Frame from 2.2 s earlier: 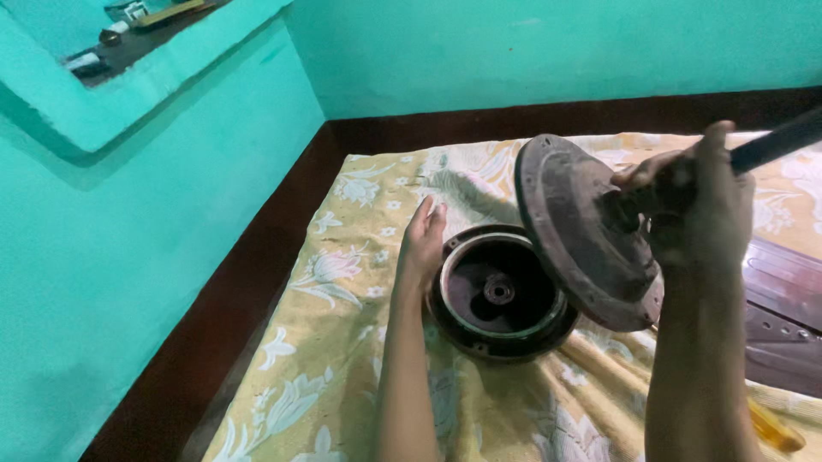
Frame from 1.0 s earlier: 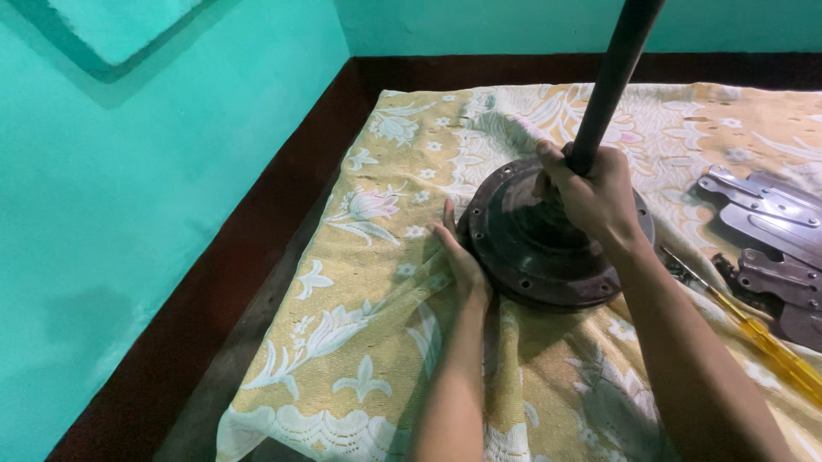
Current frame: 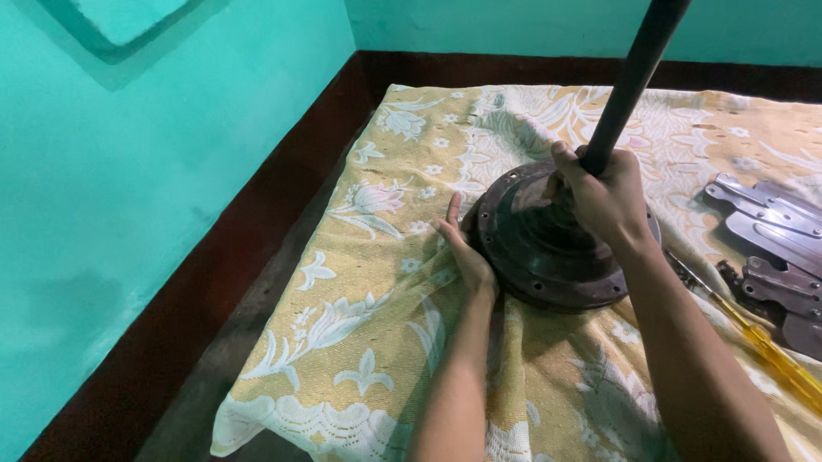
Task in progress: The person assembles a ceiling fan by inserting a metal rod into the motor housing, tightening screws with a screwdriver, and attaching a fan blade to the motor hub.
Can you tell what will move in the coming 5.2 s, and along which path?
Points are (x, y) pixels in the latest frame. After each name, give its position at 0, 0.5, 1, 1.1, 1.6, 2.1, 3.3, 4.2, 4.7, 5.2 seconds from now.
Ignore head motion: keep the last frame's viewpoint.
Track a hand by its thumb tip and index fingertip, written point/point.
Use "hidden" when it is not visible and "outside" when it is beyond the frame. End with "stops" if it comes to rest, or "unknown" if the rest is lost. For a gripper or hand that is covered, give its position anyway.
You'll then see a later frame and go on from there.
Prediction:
dark fan motor cover with metal rod: (565, 234) (564, 233) (563, 236) (560, 236) (562, 236) (560, 233) (565, 238) (587, 242) stops
round black lower motor housing: (551, 272) (551, 272) (551, 272) (551, 272) (551, 272) (557, 275) (568, 280) hidden hidden hidden
left hand: (431, 222)/(458, 191) (432, 223)/(459, 192) (436, 221)/(461, 194) (434, 224)/(460, 194) (478, 203)/(468, 189) (496, 218)/(481, 206) (494, 252)/(476, 248) (622, 211)/(548, 188) (659, 241)/(595, 206) (642, 241)/(598, 203)
right hand: (558, 147)/(555, 179) (558, 153)/(559, 183) (557, 174)/(560, 167) (568, 138)/(570, 138) (555, 132)/(579, 163) (627, 248)/(641, 214) (658, 260)/(664, 237) (744, 264)/(735, 252) (766, 299)/(759, 289) (733, 279)/(734, 272)

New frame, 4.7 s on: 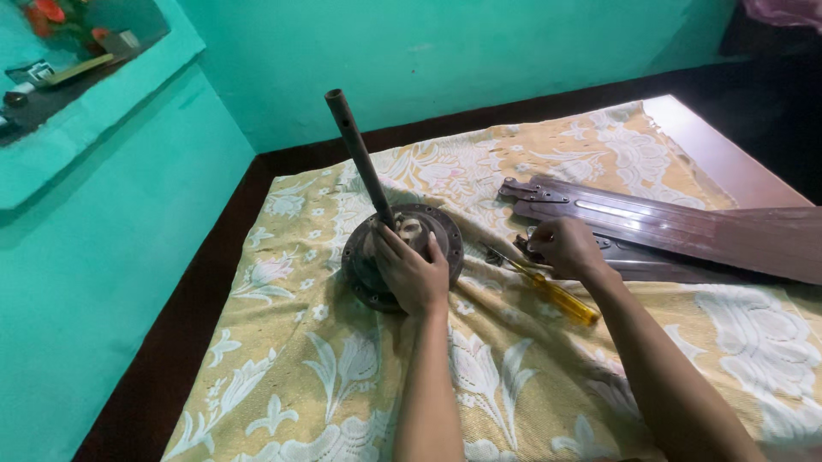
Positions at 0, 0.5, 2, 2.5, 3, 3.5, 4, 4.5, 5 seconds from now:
left hand: (429, 234)/(377, 224) (417, 237)/(377, 222) (392, 249)/(374, 222) stops
right hand: (534, 251)/(531, 245) (517, 244)/(517, 239) (430, 286)/(424, 279) (425, 286)/(416, 269) (427, 290)/(430, 280) (433, 274)/(430, 268) (428, 284)/(430, 277) (424, 282)/(434, 277) (484, 252)/(483, 253)

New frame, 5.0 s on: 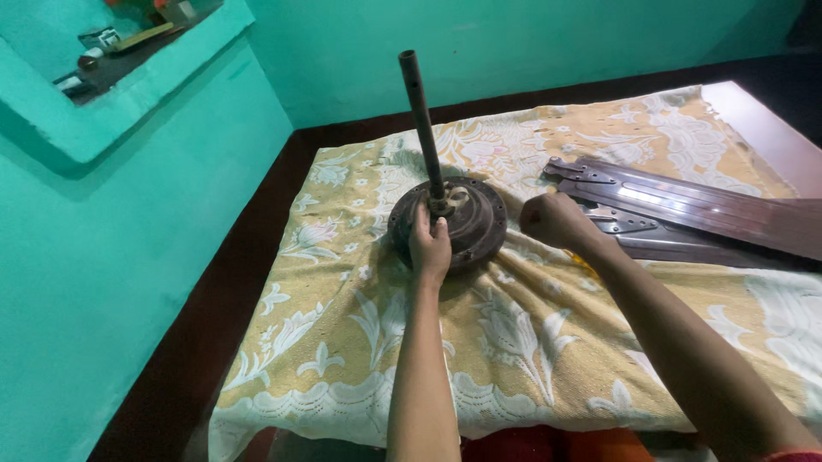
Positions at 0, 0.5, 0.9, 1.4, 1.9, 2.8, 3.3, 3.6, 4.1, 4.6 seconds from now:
yellow-handled screwdriver: (578, 259) (590, 238) (600, 224) hidden (460, 46) (464, 89) (462, 86) (457, 89) (450, 96) (444, 115)
left hand: (444, 218)/(427, 190) (442, 220)/(426, 189) (464, 219)/(477, 174) (508, 165)/(502, 154) (502, 170)/(499, 162) (489, 178)/(493, 173) (497, 185)/(498, 168) (494, 184)/(498, 170) (488, 191)/(486, 178) (482, 184)/(470, 173)
right hand: (526, 226)/(525, 227) (576, 239)/(571, 235) (573, 207)/(562, 203) (509, 154)/(495, 101) (494, 128)/(502, 74) (478, 143)/(496, 94) (478, 142)/(501, 97) (476, 142)/(500, 97) (477, 154)/(486, 89) (465, 151)/(461, 106)

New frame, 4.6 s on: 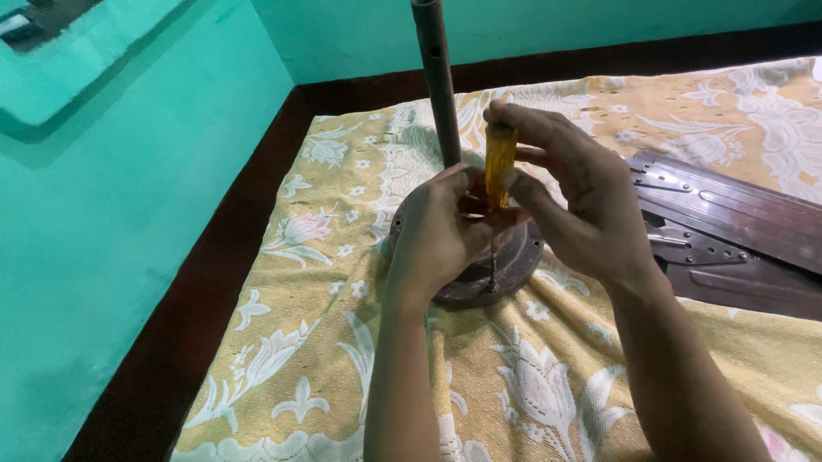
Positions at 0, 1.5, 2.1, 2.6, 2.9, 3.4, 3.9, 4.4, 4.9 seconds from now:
left hand: (521, 218)/(504, 197) (513, 208)/(493, 175) (523, 207)/(503, 169) (516, 204)/(493, 169) (515, 198)/(492, 171) (512, 197)/(469, 156) (512, 213)/(498, 172) (519, 211)/(507, 167) (514, 203)/(501, 176)
right hand: (504, 179)/(505, 110) (514, 164)/(506, 130) (501, 170)/(507, 128) (493, 170)/(512, 111) (492, 167)/(497, 114) (504, 170)/(505, 113) (493, 177)/(490, 129) (488, 167)/(498, 103) (488, 167)/(492, 122)

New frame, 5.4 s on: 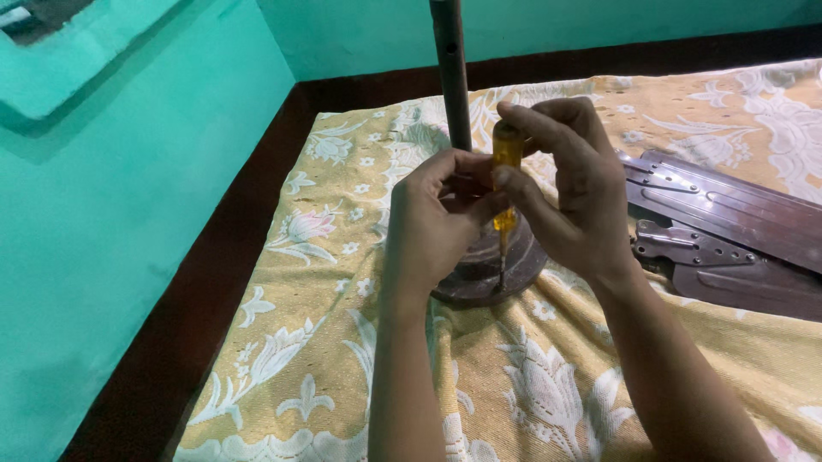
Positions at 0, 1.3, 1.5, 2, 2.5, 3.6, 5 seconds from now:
yellow-handled screwdriver: (505, 195) (521, 196) (521, 193) (505, 196) (508, 203) (512, 200) (642, 234)
left hand: (510, 198)/(499, 174) (528, 210)/(498, 180) (519, 198)/(511, 189) (510, 205)/(512, 182) (510, 208)/(506, 163) (520, 210)/(489, 183) (521, 231)/(466, 188)
right hand: (494, 175)/(504, 112) (502, 167)/(509, 122) (513, 167)/(514, 120) (509, 172)/(506, 125) (506, 170)/(496, 128) (505, 184)/(506, 125) (627, 241)/(636, 248)

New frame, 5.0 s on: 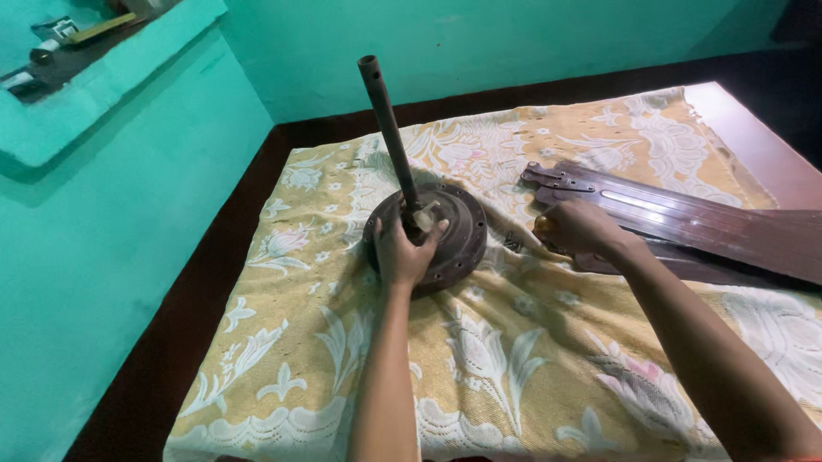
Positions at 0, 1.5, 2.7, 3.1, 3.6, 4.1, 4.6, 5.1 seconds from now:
yellow-handled screwdriver: (546, 221) (577, 212) (577, 212) (577, 212) (577, 212) (577, 204) (533, 151) (511, 163)
small metal screw: hidden hidden (470, 231) (477, 221) (480, 224) (483, 229) (488, 235) (488, 235)
left hand: (448, 224)/(404, 194) (431, 231)/(392, 210) (431, 231)/(394, 223) (431, 231)/(399, 223) (443, 239)/(402, 213) (452, 239)/(399, 199) (443, 239)/(433, 216) (445, 240)/(440, 226)
right hand: (537, 228)/(546, 233) (558, 245)/(553, 237) (479, 228)/(479, 238) (481, 216)/(473, 222) (595, 221)/(588, 217) (588, 205)/(577, 194) (528, 164)/(536, 137) (508, 182)/(515, 160)

